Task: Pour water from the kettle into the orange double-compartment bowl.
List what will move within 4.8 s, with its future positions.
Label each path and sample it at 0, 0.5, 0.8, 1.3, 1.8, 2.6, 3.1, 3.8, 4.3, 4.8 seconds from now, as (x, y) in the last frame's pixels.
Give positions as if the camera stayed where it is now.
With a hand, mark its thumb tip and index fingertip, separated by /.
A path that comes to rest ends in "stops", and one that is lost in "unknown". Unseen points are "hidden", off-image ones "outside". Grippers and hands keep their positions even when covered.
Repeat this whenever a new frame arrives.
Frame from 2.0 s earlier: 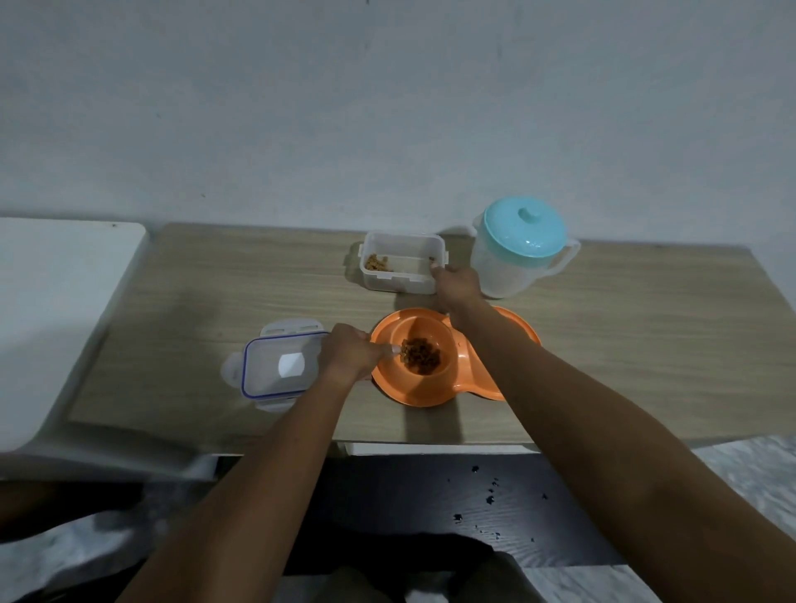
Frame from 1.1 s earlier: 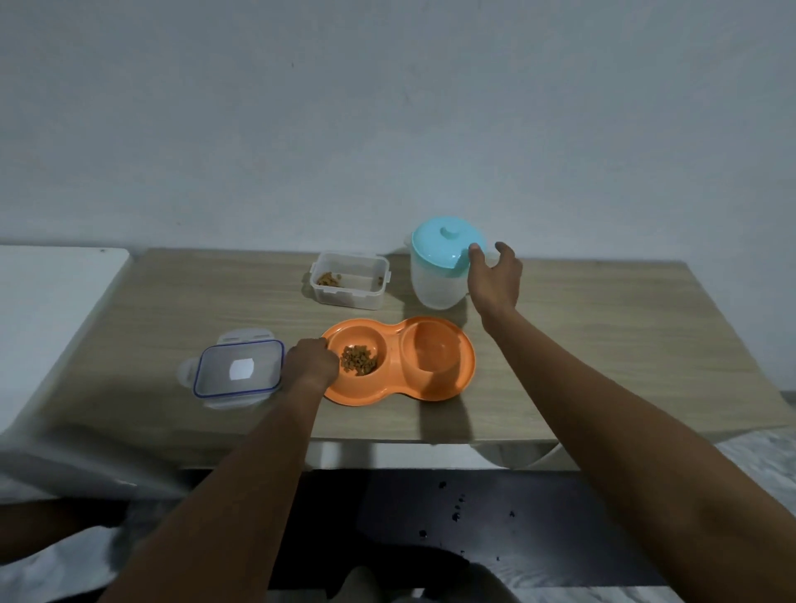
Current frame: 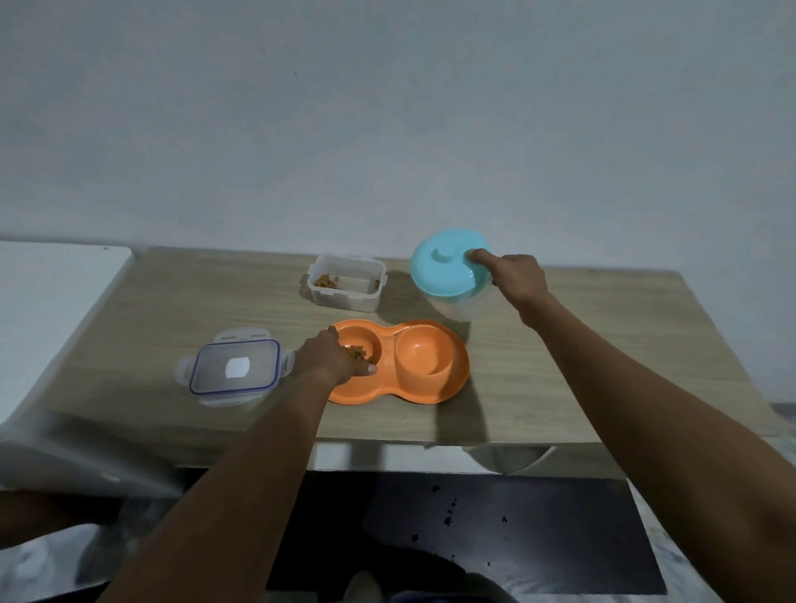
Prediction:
clear pitcher with turquoise lid: (453, 274) (469, 313) (469, 311) (473, 307) (472, 306) (472, 305) (471, 305) (470, 305) (469, 307) (478, 313)
right hand: (469, 252)/(484, 282) (449, 297)/(491, 297) (445, 299)/(486, 295) (448, 295)/(493, 290) (448, 295)/(495, 290) (448, 293)/(492, 288) (445, 295)/(490, 286) (442, 295)/(480, 280) (442, 299)/(485, 290) (468, 296)/(503, 303)

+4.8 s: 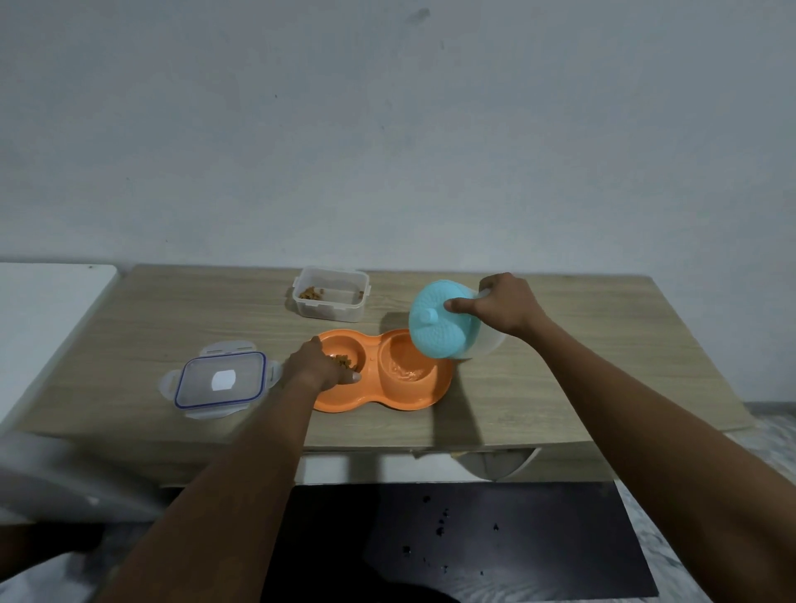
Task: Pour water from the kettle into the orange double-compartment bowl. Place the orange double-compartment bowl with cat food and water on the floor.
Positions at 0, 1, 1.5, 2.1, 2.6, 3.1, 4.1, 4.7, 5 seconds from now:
orange double-compartment pet bowl: (378, 369) (370, 371) (381, 370) (598, 356) outside outside (758, 413) (655, 455) (642, 458)
clear pitcher with turquoise lid: (456, 320) (415, 281) stops
left hand: (359, 376)/(313, 337) (344, 357)/(308, 344) (326, 365)/(309, 345) (599, 363)/(564, 337) outside outside outside/(782, 394) (671, 452)/(658, 443) (657, 457)/(645, 447)
right hand: (445, 303)/(478, 309) (438, 318)/(452, 330) (448, 365)/(449, 366) (730, 379)/(715, 375) outside outside outside (722, 451)/(720, 448) (704, 456)/(705, 454)

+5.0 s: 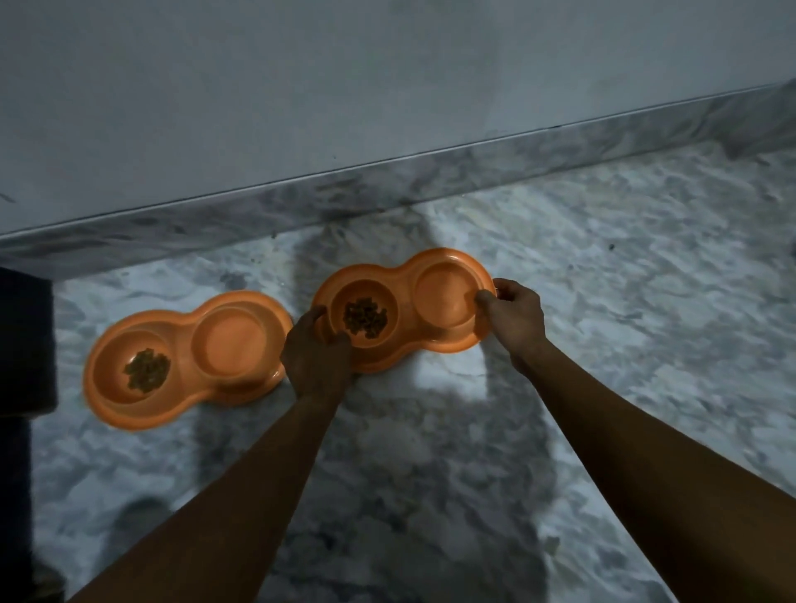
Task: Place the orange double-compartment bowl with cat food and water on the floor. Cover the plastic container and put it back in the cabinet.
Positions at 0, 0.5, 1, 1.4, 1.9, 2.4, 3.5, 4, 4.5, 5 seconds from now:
orange double-compartment pet bowl: (404, 310) (404, 312) (389, 320) (389, 320) hidden hidden hidden hidden hidden hidden
right hand: (478, 296)/(476, 292) (462, 292)/(496, 277) unknown

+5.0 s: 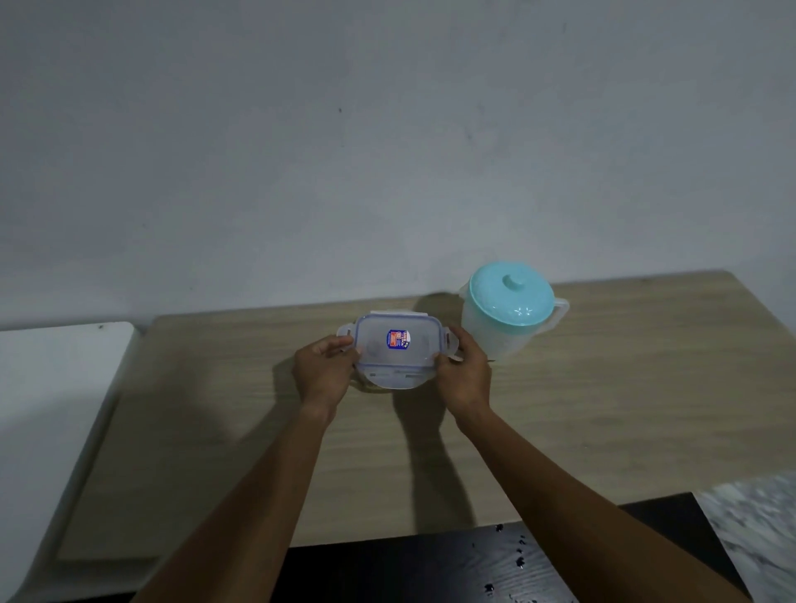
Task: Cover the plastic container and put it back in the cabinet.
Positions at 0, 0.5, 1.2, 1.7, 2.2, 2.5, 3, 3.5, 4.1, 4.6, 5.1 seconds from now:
clear rectangular plastic container: (398, 351) (383, 372) (384, 375) (382, 385) (383, 387) (382, 386) (383, 385) (382, 386) (385, 398) (448, 472) outside
clear snap-on lid with blue seal: (398, 342) (382, 365) (382, 367) (380, 378) (381, 378) (380, 377) (382, 376) (381, 378) (384, 390) (450, 467) outside
left hand: (360, 352)/(352, 341) (346, 377)/(333, 364) (347, 379)/(332, 370) (340, 387)/(326, 380) (344, 385)/(338, 393) (343, 385)/(342, 394) (367, 429)/(357, 343) (370, 424)/(333, 346) (373, 440)/(350, 403) (448, 525)/(401, 468) outside
right hand: (439, 354)/(447, 327) (425, 381)/(436, 347) (417, 387)/(424, 362) (424, 382)/(435, 367) (421, 384)/(418, 377) (420, 377)/(421, 372) (400, 430)/(402, 340) (388, 430)/(423, 337) (397, 432)/(419, 394) (465, 508)/(485, 464) outside/(577, 583)

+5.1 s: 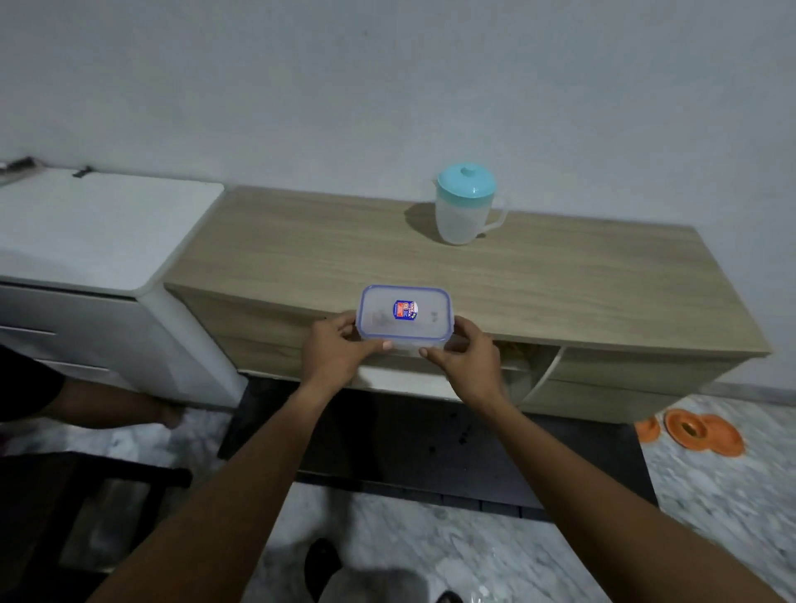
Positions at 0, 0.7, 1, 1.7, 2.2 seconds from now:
clear rectangular plastic container: (405, 322) (374, 365) (373, 359) (379, 339) (374, 339)
clear snap-on lid with blue seal: (405, 312) (374, 358) (374, 353) (379, 332) (375, 333)
left hand: (391, 348)/(376, 321) (361, 386)/(349, 363) (361, 376)/(355, 358) (369, 345)/(362, 352) (375, 349)/(358, 342)
right hand: (420, 351)/(441, 322) (387, 395)/(408, 370) (386, 387)/(403, 367) (393, 352)/(405, 355) (385, 357)/(410, 344)

